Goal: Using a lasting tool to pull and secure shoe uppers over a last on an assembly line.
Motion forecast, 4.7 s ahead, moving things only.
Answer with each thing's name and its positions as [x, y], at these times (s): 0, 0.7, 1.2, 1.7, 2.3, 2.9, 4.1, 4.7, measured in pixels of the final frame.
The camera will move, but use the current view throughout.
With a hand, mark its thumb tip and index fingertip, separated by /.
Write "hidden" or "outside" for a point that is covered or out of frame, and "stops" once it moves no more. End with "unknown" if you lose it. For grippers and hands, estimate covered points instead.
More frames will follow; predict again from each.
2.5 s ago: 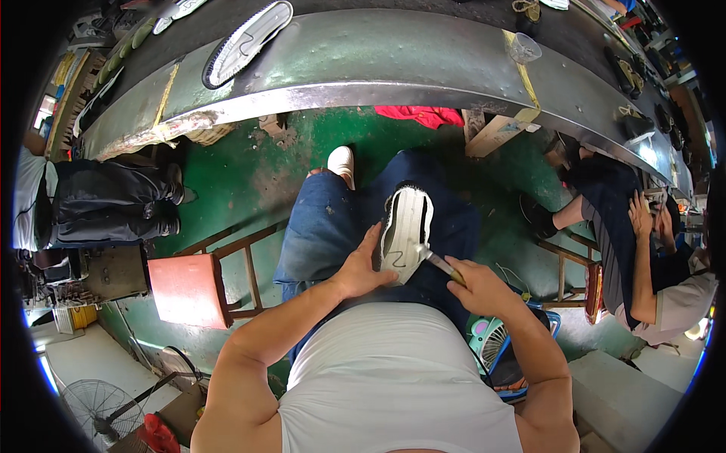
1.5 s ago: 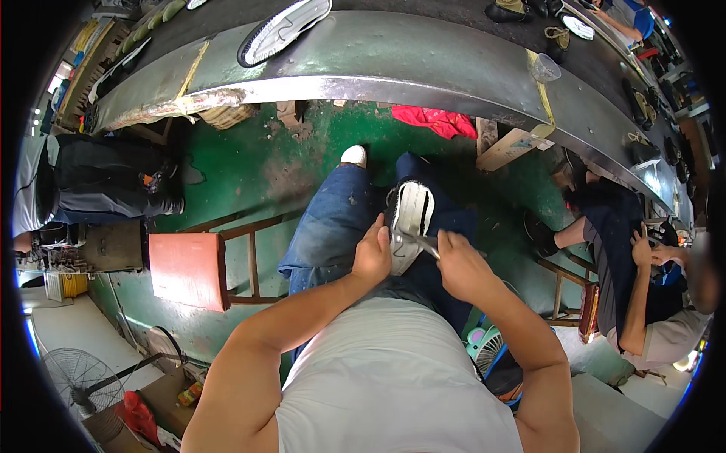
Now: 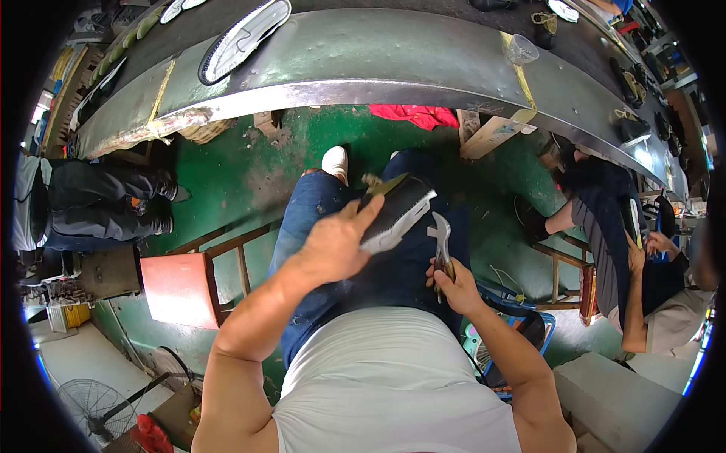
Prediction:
metal lasting pliers: [442, 249] [427, 252] [396, 247] [406, 247] [410, 210] [401, 265] [408, 264] [430, 248]
black shoe on last, white bottom: [395, 212] [387, 236] [380, 237] [388, 233] [390, 238] [386, 235] [393, 231] [358, 8]
left hand: [365, 250]/[375, 193] [371, 203]/[395, 212] [361, 221]/[372, 212] [385, 215]/[377, 205] [397, 224]/[387, 213] [398, 227]/[392, 219] [388, 278]/[366, 223] outside
right hand: [436, 272]/[431, 265] [437, 280]/[434, 258] [406, 270]/[414, 266] [400, 264]/[402, 273] [417, 227]/[430, 237] [413, 280]/[414, 264] [413, 273]/[427, 275] [435, 255]/[425, 268]

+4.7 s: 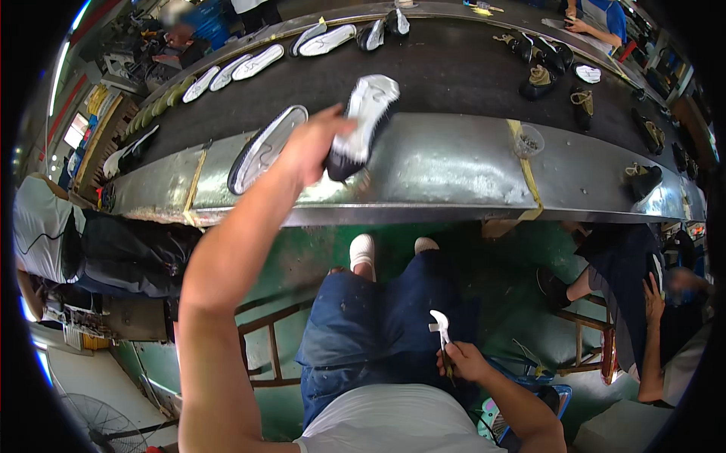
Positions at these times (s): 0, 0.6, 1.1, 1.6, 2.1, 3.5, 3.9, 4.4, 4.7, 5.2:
metal lasting pliers: [444, 339] [445, 334] [445, 336] [410, 341] [400, 319] [418, 308] [435, 327] [422, 348] [411, 343] [415, 328]
black shoe on last, white bottom: [362, 127] [362, 91] stops
black shoe on last, white bottom: [263, 148] [274, 149] [330, 275] [379, 340] [378, 338] [391, 332] [403, 331] [414, 325] [405, 326] [405, 314]
left hand: [356, 122]/[343, 110] [297, 112]/[294, 96] [322, 232]/[329, 206] [380, 317]/[381, 290] [371, 304]/[370, 283] [375, 324]/[375, 305] [384, 351]/[394, 310] [405, 359]/[392, 320] [383, 326]/[399, 318] [380, 314]/[385, 307]
right hand: [448, 345]/[439, 356] [450, 338]/[439, 353] [440, 352]/[438, 355] [413, 368]/[410, 360] [403, 338]/[407, 330] [399, 330]/[417, 326] [424, 344]/[432, 329] [441, 355]/[436, 337] [428, 360]/[436, 353] [428, 346]/[435, 335]

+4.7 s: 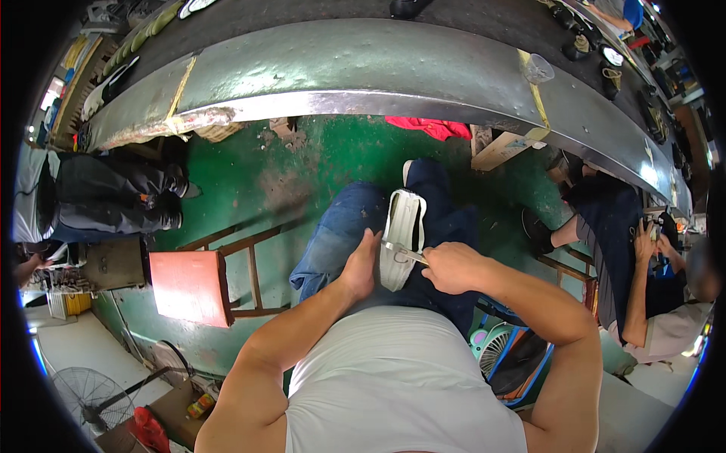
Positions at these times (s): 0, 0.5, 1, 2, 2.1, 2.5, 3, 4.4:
metal lasting pliers: [411, 255] [415, 239] [431, 215] [421, 245] [422, 253] [460, 248] [442, 255] [434, 219]
black shoe on last, white bottom: [402, 239] [401, 226] [403, 231] [410, 231] [412, 229] [409, 209] [409, 243] [410, 243]
left hand: [380, 236]/[394, 231] [377, 223]/[380, 219] [394, 234]/[393, 206] [404, 274]/[386, 220] [401, 273]/[384, 218] [404, 217]/[393, 158] [392, 210]/[402, 215] [420, 231]/[403, 220]
right hand: [429, 274]/[437, 268] [428, 258]/[436, 248] [437, 244]/[446, 251] [427, 265]/[432, 273] [423, 267]/[429, 270] [455, 264]/[450, 263] [451, 281]/[451, 268] [439, 230]/[451, 239]

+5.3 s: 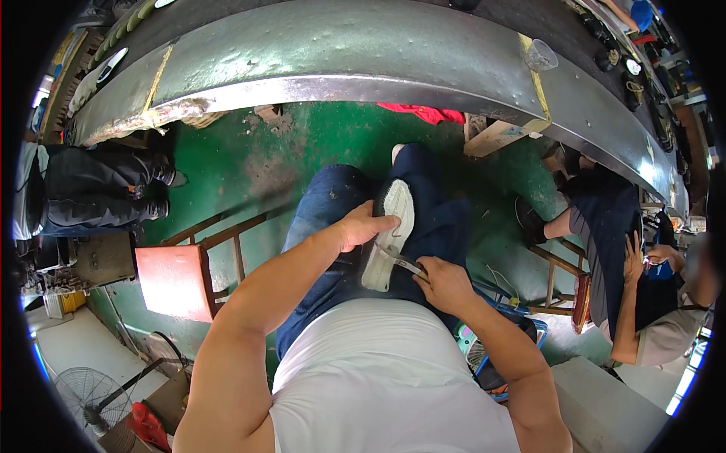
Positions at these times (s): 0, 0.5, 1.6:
metal lasting pliers: [406, 265] [411, 292] [447, 249]
black shoe on last, white bottom: [387, 234] [396, 236] [360, 202]
left hand: [400, 221]/[387, 212] [399, 245]/[381, 204] [365, 177]/[357, 171]
right hand: [418, 279]/[423, 268] [427, 304]/[437, 299] [445, 266]/[442, 272]

